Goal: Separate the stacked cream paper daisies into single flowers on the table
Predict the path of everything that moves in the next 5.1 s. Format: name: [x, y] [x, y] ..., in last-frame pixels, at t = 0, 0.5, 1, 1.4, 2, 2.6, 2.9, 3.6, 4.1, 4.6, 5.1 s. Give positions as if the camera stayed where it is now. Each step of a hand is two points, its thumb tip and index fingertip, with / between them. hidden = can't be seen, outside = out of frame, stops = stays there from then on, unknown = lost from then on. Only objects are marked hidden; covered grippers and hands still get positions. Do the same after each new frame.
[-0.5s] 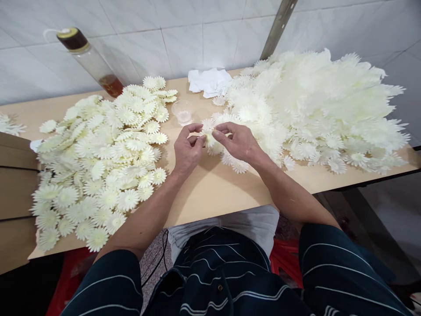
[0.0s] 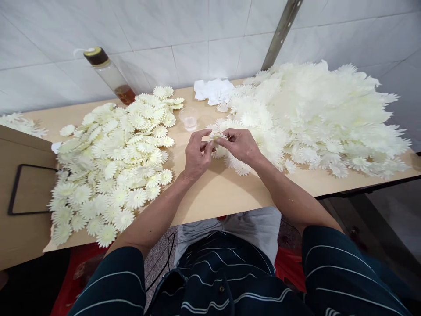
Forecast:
layered cream paper daisy: [214, 139] [236, 116] [246, 114] [237, 120] [217, 137] [204, 135] [207, 138] [211, 145] stops
left hand: [212, 140]/[210, 132] [206, 133]/[203, 136] [208, 134]/[205, 137] [207, 133]/[205, 137] [216, 137]/[212, 148] [204, 128]/[201, 142] [207, 129]/[202, 144] [212, 132]/[213, 139] [219, 137]/[214, 143] [215, 134]/[207, 141] [217, 136]/[210, 139]
right hand: [210, 136]/[221, 143] [237, 114]/[244, 129] [244, 111]/[250, 128] [229, 121]/[239, 126] [211, 140]/[237, 146] [219, 132]/[237, 144] [230, 118]/[243, 139] [219, 130]/[232, 145] [213, 143]/[220, 147] [217, 138]/[226, 147] [215, 135]/[230, 146]

